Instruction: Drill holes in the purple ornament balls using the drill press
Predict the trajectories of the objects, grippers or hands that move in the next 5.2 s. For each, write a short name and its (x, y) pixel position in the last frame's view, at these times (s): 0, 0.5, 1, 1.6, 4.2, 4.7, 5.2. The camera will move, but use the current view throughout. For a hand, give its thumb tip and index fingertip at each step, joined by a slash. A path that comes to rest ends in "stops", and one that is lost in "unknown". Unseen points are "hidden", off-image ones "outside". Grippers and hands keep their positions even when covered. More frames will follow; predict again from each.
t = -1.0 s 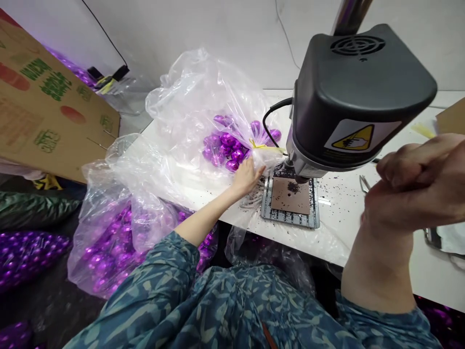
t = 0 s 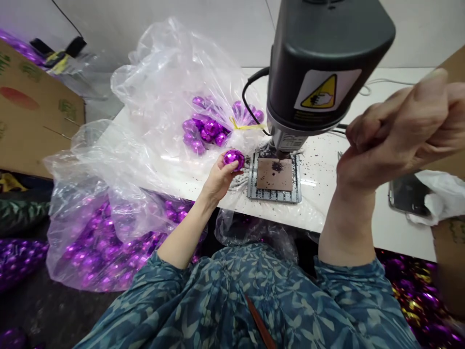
drill press feed lever: (343, 127) (340, 132) (347, 137) (341, 138) hidden (343, 125) (347, 133)
purple ornament ball: (233, 160) (261, 167) (271, 167) (276, 171) hidden hidden hidden
purple ornament ball: hidden hidden hidden hidden hidden (213, 127) (262, 177)
left hand: (238, 159)/(236, 155) (259, 165)/(253, 161) (275, 174)/(264, 161) (281, 181)/(272, 163) (287, 293)/(304, 273) (221, 131)/(211, 120) (264, 186)/(258, 169)
right hand: (440, 80)/(391, 139) (425, 82)/(407, 124) (436, 95)/(370, 124) (422, 120)/(359, 139) unknown

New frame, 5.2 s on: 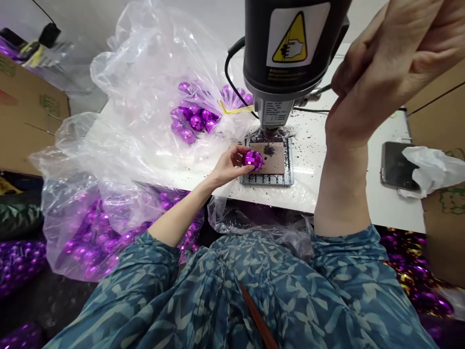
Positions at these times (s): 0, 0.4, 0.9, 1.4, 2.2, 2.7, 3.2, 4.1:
drill press feed lever: (325, 88) (330, 90) (330, 90) (325, 95) (318, 107) (325, 97) (321, 91) hidden
purple ornament ball: (253, 160) (260, 154) (266, 153) (267, 153) (267, 154) (263, 155) hidden hidden
left hand: (255, 169)/(249, 153) (260, 162)/(260, 145) (269, 162)/(265, 146) (272, 164)/(264, 146) (273, 164)/(265, 146) (270, 166)/(259, 150) (236, 175)/(238, 166) (254, 158)/(251, 145)

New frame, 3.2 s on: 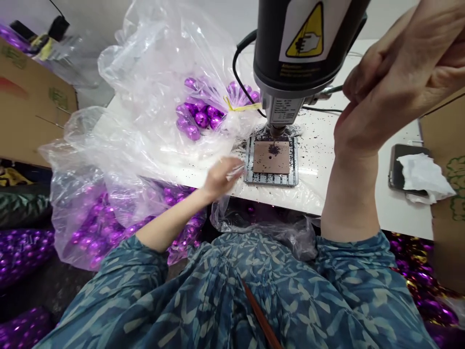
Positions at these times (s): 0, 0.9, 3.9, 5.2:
purple ornament ball: hidden (259, 155) (273, 153) (264, 211)
left hand: (240, 174)/(243, 165) (260, 157)/(257, 144) (275, 165)/(270, 146) (266, 228)/(269, 215)

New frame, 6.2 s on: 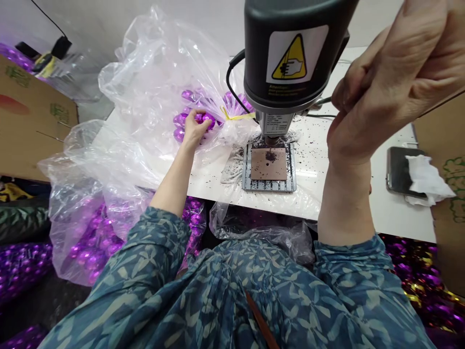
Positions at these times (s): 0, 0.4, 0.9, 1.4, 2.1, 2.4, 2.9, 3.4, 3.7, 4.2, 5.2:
drill press feed lever: (326, 100) (326, 103) (329, 105) (328, 104) (322, 115) (319, 119) (324, 105) (324, 102) (323, 102) (327, 106) (325, 113)
purple ornament ball: hidden (247, 153) (264, 155) (268, 160) (269, 160) (269, 160) (263, 219) hidden hidden hidden hidden
purple ornament ball: hidden hidden hidden hidden hidden hidden hidden (207, 128) (210, 122) (260, 158) (269, 160)
right hand: outside/(353, 64) (394, 13)/(364, 66) outside/(379, 74) (399, 24)/(381, 68) (363, 114)/(340, 143) (339, 137)/(336, 160) outside/(354, 38) (417, 18)/(349, 65) (410, 29)/(378, 5) (405, 30)/(342, 80) (384, 85)/(335, 103)

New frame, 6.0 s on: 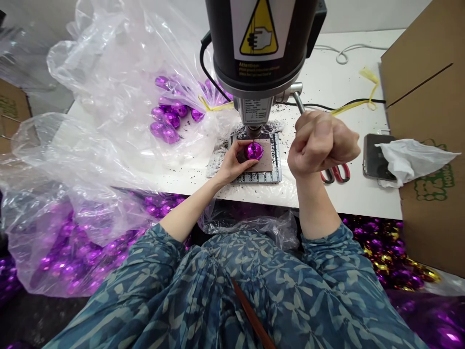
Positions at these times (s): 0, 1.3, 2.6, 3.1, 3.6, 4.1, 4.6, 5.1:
drill press feed lever: (299, 102) (298, 82) (304, 87) (305, 88) (301, 95) (300, 100) (303, 83) (302, 75)
purple ornament ball: hidden (191, 110) (246, 147) (255, 150) (254, 150) (255, 150) (247, 157) hidden
left hand: (259, 162)/(252, 143) (195, 104)/(190, 103) (246, 145)/(243, 139) (257, 156)/(253, 142) (257, 156)/(253, 143) (257, 156)/(252, 142) (255, 162)/(245, 150) (209, 152)/(210, 148)

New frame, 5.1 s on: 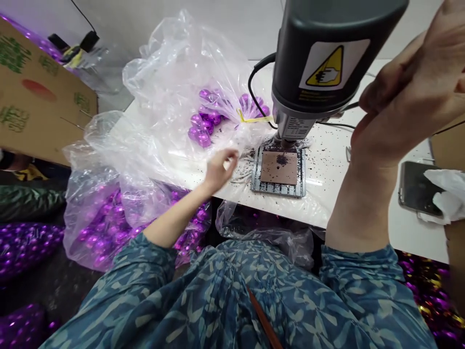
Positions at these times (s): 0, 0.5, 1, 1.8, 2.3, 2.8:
drill press feed lever: (352, 106) (352, 105) (355, 112) (352, 112) (349, 122) (344, 125)
purple ornament ball: hidden (217, 118) (265, 160) (279, 164) stops
left hand: (238, 160)/(239, 157) (223, 124)/(219, 116) (264, 160)/(263, 149) (281, 173)/(277, 156) stops
right hand: outside/(411, 70) outside/(403, 73) outside/(399, 78) (459, 22)/(421, 81) (430, 108)/(378, 145) (373, 138)/(361, 160)

